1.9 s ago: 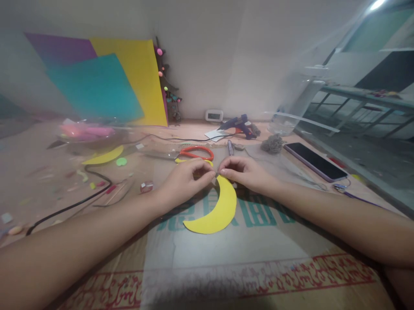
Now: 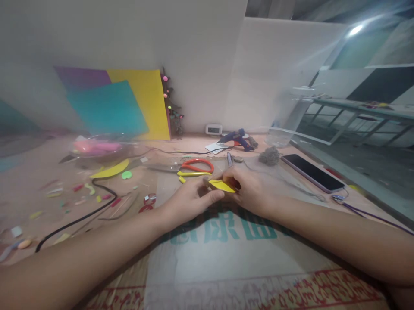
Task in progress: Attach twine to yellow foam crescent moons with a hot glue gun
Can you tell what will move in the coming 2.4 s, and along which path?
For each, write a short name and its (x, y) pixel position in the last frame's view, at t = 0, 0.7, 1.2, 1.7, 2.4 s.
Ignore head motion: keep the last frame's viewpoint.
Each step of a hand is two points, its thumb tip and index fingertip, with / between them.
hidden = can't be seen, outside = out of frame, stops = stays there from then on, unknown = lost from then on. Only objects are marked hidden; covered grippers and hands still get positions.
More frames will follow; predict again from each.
yellow foam crescent moon: (222, 186) (217, 185) (222, 188) (227, 196) (224, 195)
blue hot glue gun: (236, 138) (236, 138) (236, 138) (237, 136) (243, 133)
strand of twine: (209, 184) (206, 171) (206, 172) (210, 177) (210, 176)
left hand: (224, 194)/(226, 191) (210, 173)/(206, 186) (210, 173)/(206, 185) (214, 179)/(211, 189) (212, 179)/(209, 191)
right hand: (218, 189)/(223, 184) (224, 179)/(223, 168) (242, 153)/(243, 158) (241, 147)/(243, 139) (237, 141)/(241, 147)

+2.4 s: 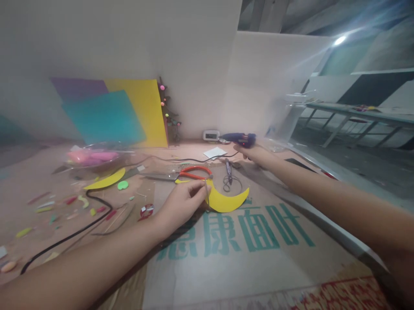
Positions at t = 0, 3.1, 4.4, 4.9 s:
blue hot glue gun: (241, 139) (247, 190) stops
right hand: (235, 147)/(239, 153) (233, 198)/(244, 197) (235, 195)/(245, 195) (236, 192)/(245, 194)

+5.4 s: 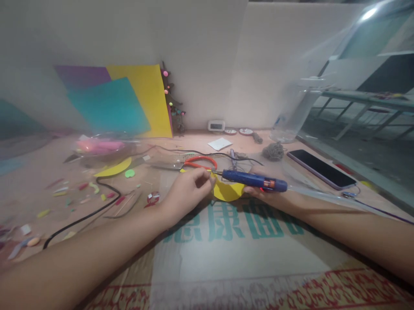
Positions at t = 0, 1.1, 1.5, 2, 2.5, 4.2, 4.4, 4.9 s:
yellow foam crescent moon: (226, 193) (225, 191) (227, 189) (229, 192) (229, 192) (224, 194) (227, 197) (230, 202)
blue hot glue gun: (255, 181) (267, 153) (272, 141) (241, 122) (234, 132) (237, 133) stops
strand of twine: (212, 174) (211, 173) (211, 172) (212, 175) (212, 175) (223, 182) (225, 181) (220, 178)
left hand: (214, 179)/(208, 189) (215, 177)/(207, 187) (215, 176)/(207, 187) (216, 178)/(209, 188) (216, 178)/(209, 188) (211, 170)/(208, 176) (214, 173)/(210, 179) (217, 180)/(213, 186)

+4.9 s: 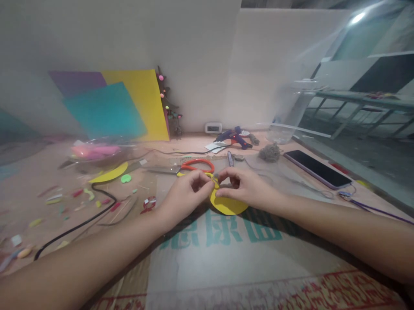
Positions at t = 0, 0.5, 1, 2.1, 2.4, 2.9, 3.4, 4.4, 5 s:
yellow foam crescent moon: (227, 206) (223, 204) (226, 208) (228, 212) (228, 213) (229, 212) (231, 220) stops
right hand: (216, 193)/(216, 185) (222, 180)/(222, 181) (222, 176)/(218, 176) (221, 180)/(220, 181) (223, 179)/(217, 178) (222, 179)/(215, 169) (222, 179)/(216, 175) (221, 181)/(222, 180) (220, 181)/(222, 180)

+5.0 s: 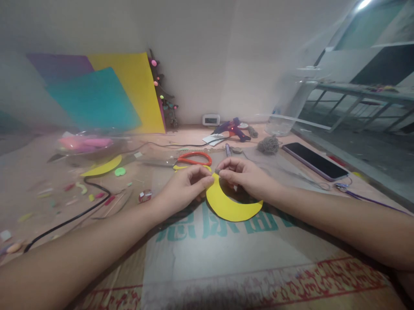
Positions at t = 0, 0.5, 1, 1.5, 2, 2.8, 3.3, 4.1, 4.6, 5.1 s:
yellow foam crescent moon: (226, 209) (227, 210) (228, 220) (227, 219) (216, 215) (216, 191) (216, 198) (211, 205) stops
strand of twine: (216, 171) (216, 172) (216, 177) (221, 181) (215, 177) (218, 160) (217, 166) (220, 181) stops
left hand: (215, 177)/(211, 182) (214, 177)/(211, 182) (217, 181)/(216, 184) (220, 187)/(221, 192) (217, 188)/(217, 195) (198, 156)/(200, 166) (213, 173)/(215, 182) (216, 180)/(206, 186) stops
right hand: (217, 173)/(219, 172) (218, 173)/(212, 169) (217, 177)/(217, 176) (217, 176)/(224, 173) (221, 179)/(222, 178) (223, 164)/(226, 171) (223, 168)/(225, 175) (226, 160)/(227, 165) (247, 139)/(246, 135) unknown

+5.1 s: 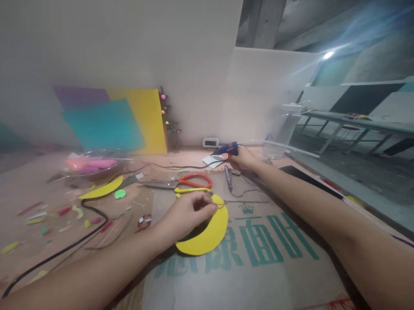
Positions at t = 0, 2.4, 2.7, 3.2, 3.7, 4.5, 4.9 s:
blue hot glue gun: hidden (245, 200) (245, 200) (245, 200) (246, 199) (243, 151) (229, 150)
strand of twine: (223, 204) (209, 196) (209, 196) (209, 196) (215, 200) (220, 201) (223, 201)

